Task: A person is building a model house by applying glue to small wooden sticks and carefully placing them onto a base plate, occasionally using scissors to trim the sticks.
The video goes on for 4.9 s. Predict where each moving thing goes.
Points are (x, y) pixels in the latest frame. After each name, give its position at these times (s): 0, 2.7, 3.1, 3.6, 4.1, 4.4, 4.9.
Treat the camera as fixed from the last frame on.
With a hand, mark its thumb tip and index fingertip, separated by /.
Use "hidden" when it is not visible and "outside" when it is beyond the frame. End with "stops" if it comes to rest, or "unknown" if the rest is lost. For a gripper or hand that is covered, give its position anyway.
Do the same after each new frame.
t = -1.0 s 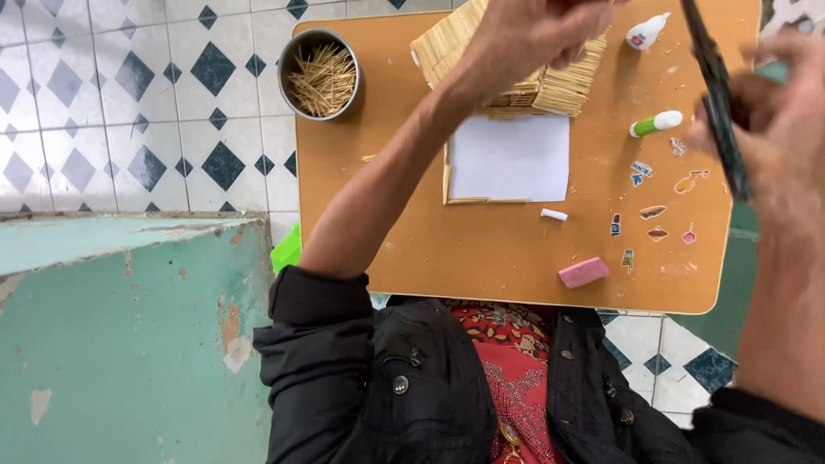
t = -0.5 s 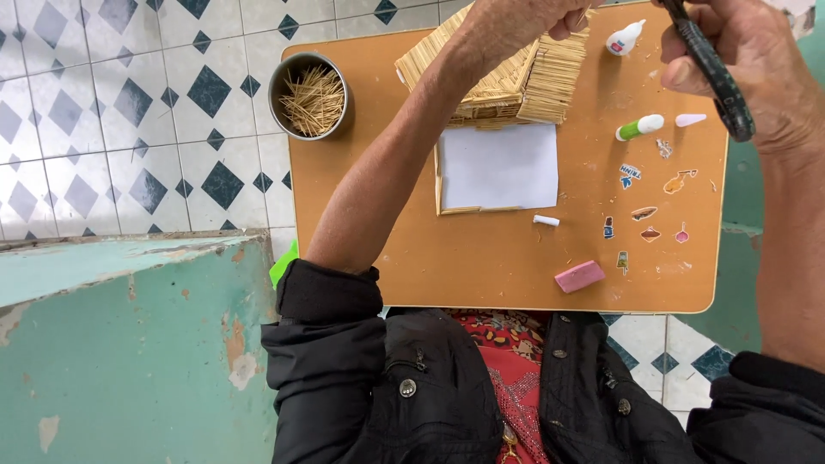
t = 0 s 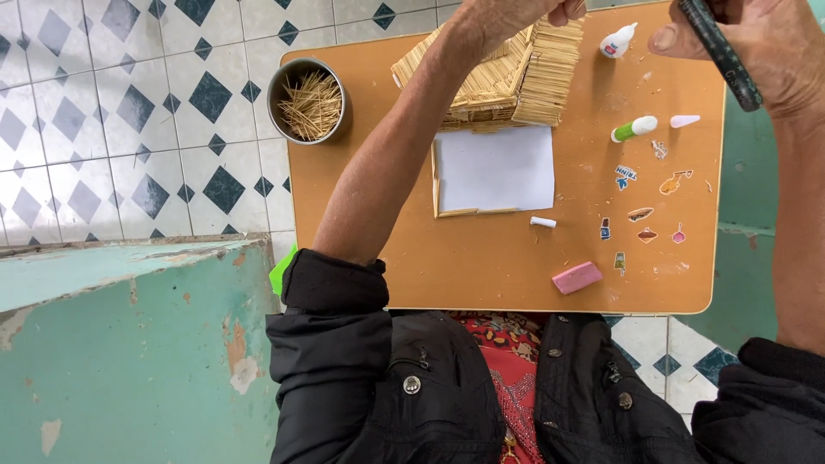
black scissors: (703, 28) (654, 56) (688, 54) (660, 64) (671, 70) (685, 68) (686, 71)
right hand: (652, 41)/(693, 16) (631, 47)/(679, 40) (637, 41)/(628, 69) (613, 79)/(628, 38) (615, 81)/(663, 63) (633, 67)/(648, 43) (641, 58)/(657, 62)

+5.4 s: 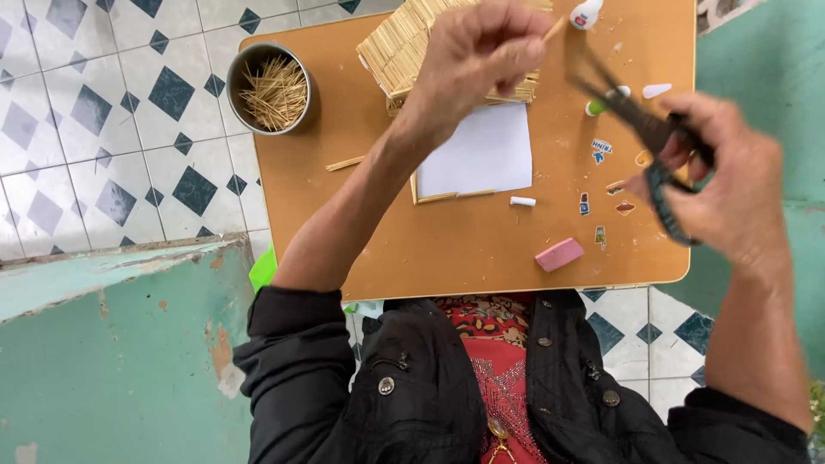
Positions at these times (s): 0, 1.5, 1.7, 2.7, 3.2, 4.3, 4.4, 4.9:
black scissors: (648, 130) (576, 162) (605, 132) (652, 130) (593, 166) (572, 165) (574, 164) (567, 154)
thin wooden stick: (554, 30) (546, 124) (576, 76) hidden hidden (535, 117) (530, 122) (510, 173)
left hand: (542, 47)/(551, 44) (540, 131)/(539, 132) (574, 82)/(560, 95) outside (530, 77)/(535, 72) (528, 124)/(532, 118) (523, 129)/(527, 125) (513, 174)/(496, 144)
right hand: (627, 184)/(665, 101) (553, 202)/(574, 154) (570, 159)/(600, 118) (655, 179)/(677, 113) (589, 193)/(612, 159) (584, 197)/(589, 155) (582, 195)/(593, 157) (526, 166)/(524, 168)

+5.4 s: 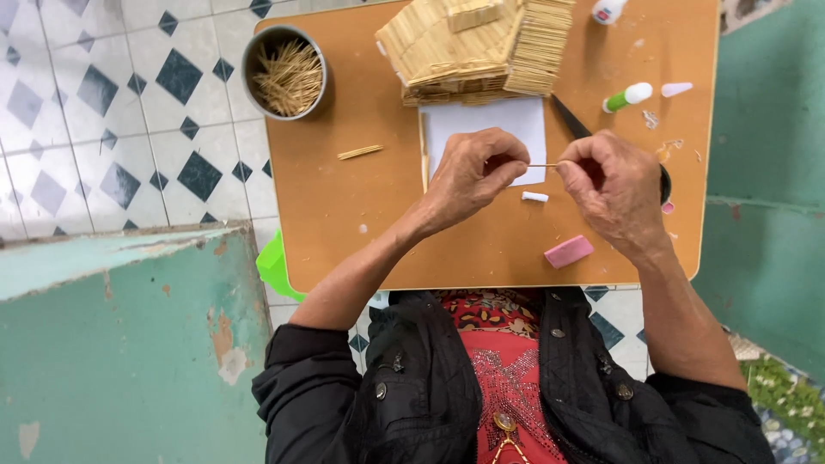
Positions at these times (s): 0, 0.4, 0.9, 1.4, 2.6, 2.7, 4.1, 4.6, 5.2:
thin wooden stick: (543, 165) (574, 142) (639, 142) (659, 140) (652, 99) stops
green and white glue stick: (627, 98) (627, 98) (627, 98) (627, 98) (626, 100) (626, 99) (619, 109) (620, 97) (600, 112)
left hand: (526, 163)/(529, 163) (544, 147)/(546, 152) (611, 134)/(609, 141) (635, 129)/(630, 135) (638, 122)/(635, 68) (638, 122)/(630, 69) (624, 116)/(625, 100) (625, 110)/(624, 92) (616, 126)/(604, 110)
right hand: (561, 158)/(565, 163) (662, 117)/(657, 120) (659, 140)/(666, 155) (684, 137)/(680, 159) (664, 98)/(664, 111) (660, 99)/(657, 113) (663, 101)/(663, 115) (662, 97)/(658, 114) (673, 100)/(669, 118)

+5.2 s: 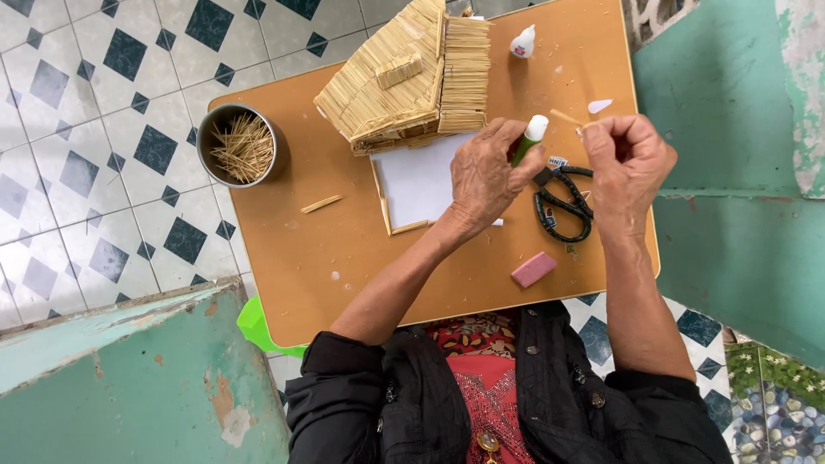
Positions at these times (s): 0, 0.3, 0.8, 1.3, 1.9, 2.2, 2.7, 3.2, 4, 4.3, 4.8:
thin wooden stick: (567, 119) (559, 119) (548, 150) (561, 141) (538, 180) (540, 166) (522, 176) (525, 181) (517, 169) (500, 178) (497, 190)
green and white glue stick: (528, 139) (521, 149) (537, 155) (521, 167) (513, 184) (509, 193) (500, 199) (493, 201) (497, 187) (489, 188) (469, 205)
left hand: (542, 152)/(530, 138) (525, 160)/(521, 146) (536, 167)/(546, 152) (522, 177)/(541, 162) (523, 193)/(519, 170) (525, 200)/(512, 182) (520, 206)/(499, 194) (514, 204)/(487, 194) (506, 202)/(507, 173) (501, 204)/(496, 177) (488, 213)/(473, 197)
right hand: (589, 120)/(591, 136) (585, 124)/(584, 135) (570, 151)/(576, 165) (586, 146)/(590, 157) (565, 180)/(563, 195) (569, 172)/(572, 191) (549, 181)/(553, 197) (552, 181)/(555, 195) (544, 169)/(548, 185) (525, 173)/(532, 184) (521, 191)/(527, 207)

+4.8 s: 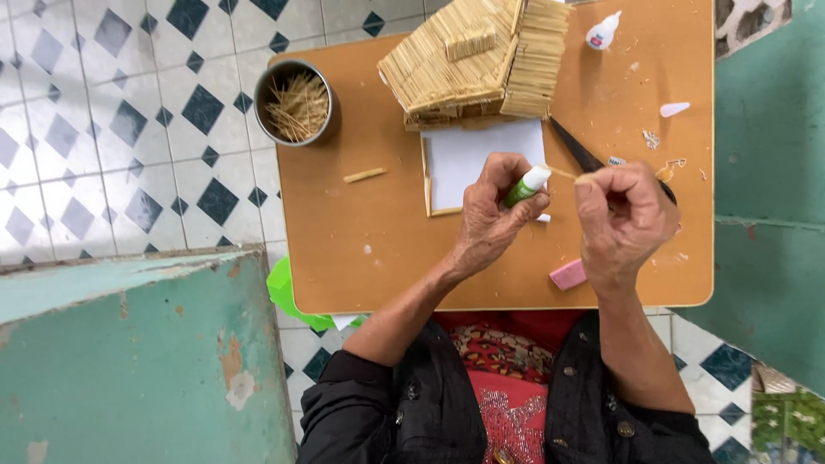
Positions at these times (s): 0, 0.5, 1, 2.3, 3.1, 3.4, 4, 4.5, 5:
thin wooden stick: (561, 173) (527, 174) (534, 184) (540, 169) (516, 186) (513, 190) (506, 206) (488, 209) (485, 207)
green and white glue stick: (527, 186) (510, 181) (516, 190) (502, 193) (497, 186) (490, 186) (390, 214) stops
left hand: (545, 198)/(531, 180) (532, 192)/(531, 166) (519, 198)/(532, 176) (520, 199)/(512, 183) (512, 187)/(503, 175) (507, 187)/(495, 176) (410, 212)/(392, 198) stops
right hand: (587, 176)/(590, 195) (547, 174)/(552, 186) (552, 185)/(559, 193) (560, 170)/(561, 185) (536, 187)/(538, 195) (523, 188)/(530, 196) (525, 202)/(527, 213) (506, 202)/(513, 210) (505, 200)/(511, 206)

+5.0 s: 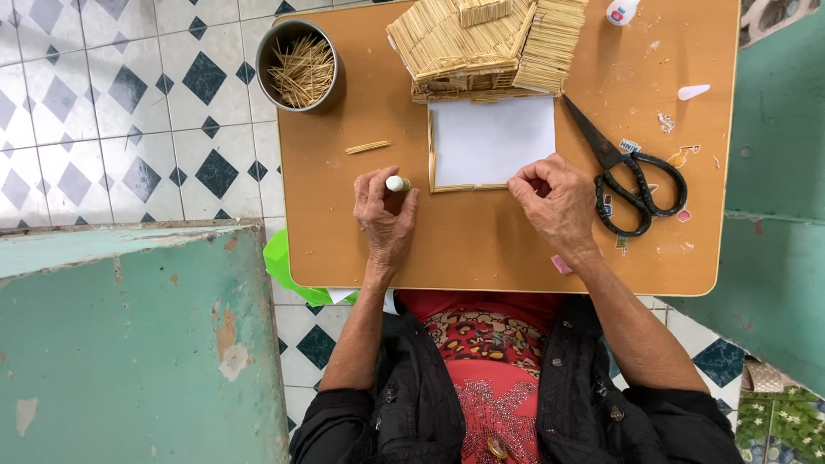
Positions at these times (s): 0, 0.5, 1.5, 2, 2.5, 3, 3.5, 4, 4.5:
left hand: (417, 189)/(395, 168) (453, 229)/(450, 220) (484, 190)/(480, 179) (483, 185)/(482, 182) stops
right hand: (512, 179)/(519, 186) (508, 179)/(518, 187) (503, 182)/(516, 189) (503, 182)/(515, 189) (505, 179)/(517, 184) (505, 178)/(514, 181) (503, 174)/(516, 183) (504, 174)/(514, 182) (496, 179)/(503, 183)

